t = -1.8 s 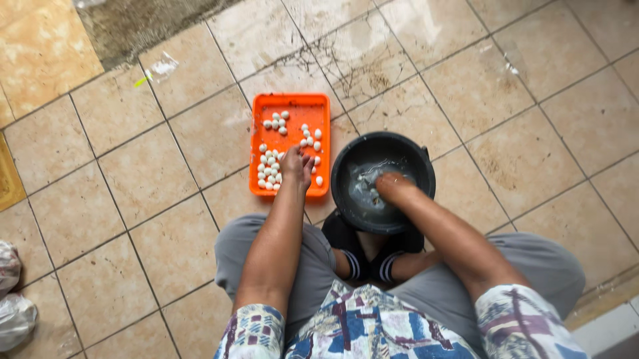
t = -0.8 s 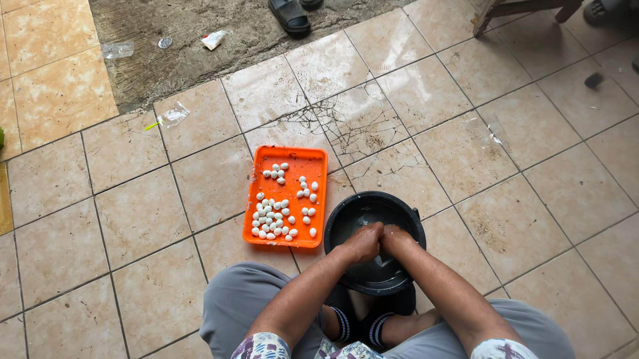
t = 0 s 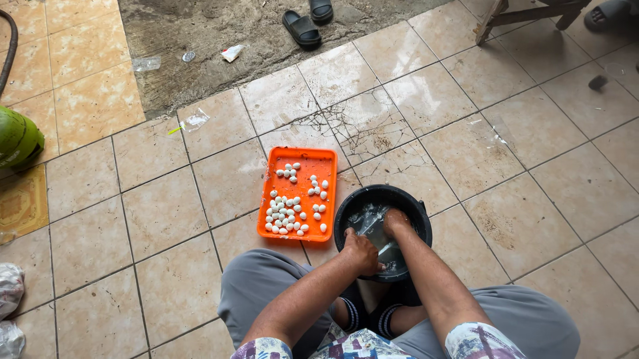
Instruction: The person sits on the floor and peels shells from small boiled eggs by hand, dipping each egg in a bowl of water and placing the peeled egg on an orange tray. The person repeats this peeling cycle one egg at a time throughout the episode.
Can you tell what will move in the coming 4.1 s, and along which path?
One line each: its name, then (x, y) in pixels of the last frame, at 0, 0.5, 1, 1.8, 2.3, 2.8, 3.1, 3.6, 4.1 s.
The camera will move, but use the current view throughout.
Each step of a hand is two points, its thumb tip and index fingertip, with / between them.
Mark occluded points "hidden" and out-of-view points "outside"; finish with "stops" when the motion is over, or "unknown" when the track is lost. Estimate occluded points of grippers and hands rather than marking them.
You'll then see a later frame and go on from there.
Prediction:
clear plastic bag: (371, 225) (371, 225) (388, 244) (388, 252) stops
left hand: (384, 270)/(365, 259) (377, 271)/(355, 264) (382, 267)/(380, 250) (402, 259)/(409, 235) (398, 249)/(405, 229) (399, 250)/(408, 229) (397, 250)/(406, 231) (395, 249)/(401, 229) (394, 248)/(401, 230)
right hand: (385, 224)/(387, 217) (384, 226)/(384, 223) (400, 242)/(398, 234) (348, 260)/(346, 243) (351, 254)/(344, 236) (350, 240)/(342, 230) (345, 252)/(339, 237) (349, 252)/(345, 236) (347, 252)/(344, 239)

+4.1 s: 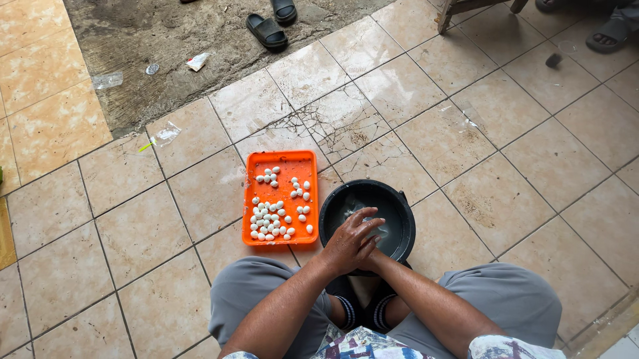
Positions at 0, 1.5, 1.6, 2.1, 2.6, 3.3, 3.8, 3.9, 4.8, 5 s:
small quail egg: hidden (365, 216) (378, 209) (369, 212) (364, 208) (366, 212) (365, 216) (368, 220) (367, 219) (371, 224)
left hand: (377, 239)/(382, 221) (351, 214)/(348, 200) (364, 222)/(365, 207) (367, 219)/(366, 210) (361, 216)/(361, 210) (367, 219)/(368, 207) (365, 224)/(366, 208) (369, 229)/(368, 212) (364, 225)/(370, 212) (370, 233)/(372, 217)
right hand: (335, 249)/(331, 237) (368, 217)/(362, 212) (384, 213)/(379, 207) (375, 216)/(373, 213) (367, 214)/(366, 205) (371, 215)/(363, 209) (374, 222)/(371, 214) (376, 220)/(374, 213) stops

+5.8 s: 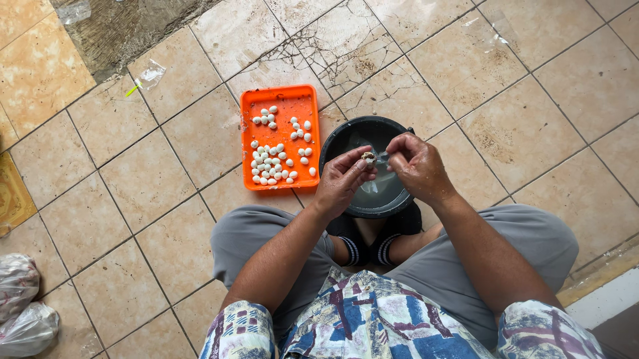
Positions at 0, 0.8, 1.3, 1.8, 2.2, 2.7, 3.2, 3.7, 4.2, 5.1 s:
left hand: (363, 163)/(371, 149) (372, 168)/(378, 158) (364, 164)/(371, 154) (368, 168)/(372, 151) (376, 175)/(377, 159) (366, 168)/(376, 155) (360, 162)/(369, 155) (368, 168)/(367, 146) stops
right hand: (389, 154)/(387, 152) (381, 161)/(380, 154) (389, 157)/(388, 152) (384, 158)/(381, 151) (380, 161)/(377, 154) (386, 156)/(385, 150) (393, 149)/(387, 148) (375, 165)/(373, 159) (380, 163)/(377, 157) (380, 167)/(377, 160)

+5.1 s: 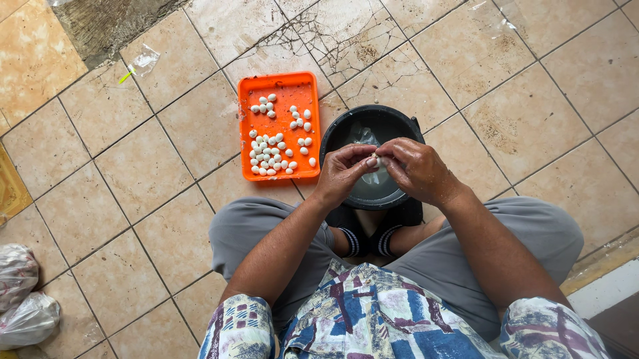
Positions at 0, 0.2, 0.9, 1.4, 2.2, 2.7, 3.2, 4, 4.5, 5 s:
left hand: (373, 161)/(377, 150) (372, 163)/(374, 146) (379, 169)/(381, 149) (375, 168)/(377, 146) (381, 167)/(381, 149) (379, 163)/(382, 144) (366, 152)/(370, 139) (376, 157)/(380, 146) stops
right hand: (383, 158)/(380, 151) (382, 157)/(379, 150) (380, 156)/(379, 149) (397, 147)/(390, 141) (388, 155)/(387, 147) (389, 149)/(388, 146) (394, 146)/(390, 145) (381, 152)/(379, 144) stops

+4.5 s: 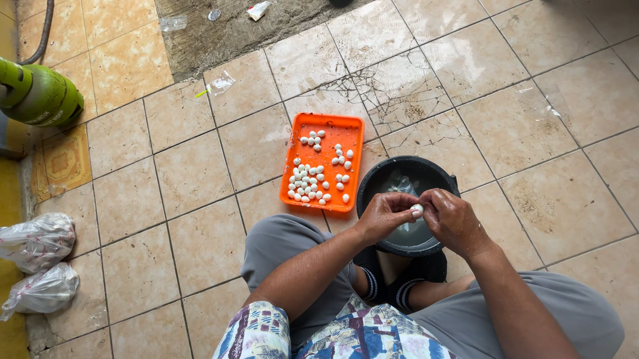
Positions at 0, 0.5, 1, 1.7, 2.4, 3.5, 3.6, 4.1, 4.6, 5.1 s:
small quail egg: (416, 210) (415, 208) (417, 210) (417, 209) (414, 203) (310, 169) (310, 167) (311, 165) hidden hidden
left hand: (418, 213)/(422, 204) (415, 209)/(419, 202) (419, 212)/(421, 205) (415, 214)/(418, 202) (413, 214)/(413, 194) (317, 160)/(320, 165) (314, 163)/(316, 167) (318, 161)/(321, 165) (408, 201)/(416, 190) (397, 227)/(398, 217)
right hand: (424, 207)/(424, 201) (426, 207)/(422, 200) (426, 207)/(426, 199) (428, 207)/(430, 202) (427, 204)/(430, 199) (401, 209)/(398, 205) (397, 206)/(394, 203) (401, 201)/(400, 201) (407, 212)/(401, 206) (418, 221)/(407, 203)

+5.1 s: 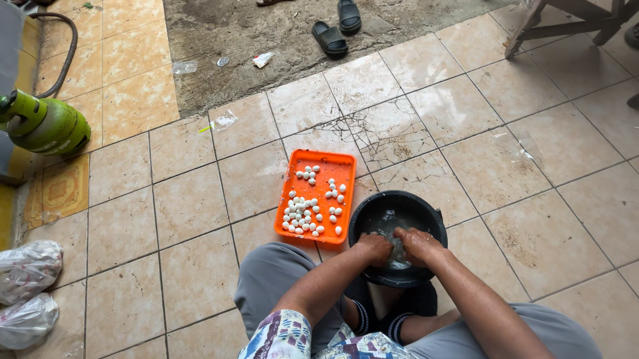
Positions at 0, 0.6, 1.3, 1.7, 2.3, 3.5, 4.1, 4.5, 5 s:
left hand: (387, 260)/(388, 251) (406, 250)/(417, 232) (398, 254)/(407, 244) (390, 251)/(392, 246) (401, 239)/(404, 221) (403, 242)/(406, 225) (402, 241)/(406, 224) (403, 240)/(406, 223) (400, 235)/(403, 219)
right hand: (408, 254)/(397, 237) (399, 224)/(398, 220) (424, 241)/(425, 231) (415, 236)/(416, 227) (371, 246)/(375, 234) (361, 261)/(360, 250) (358, 255)/(356, 238) (358, 259)/(358, 237) (362, 262)/(357, 252)

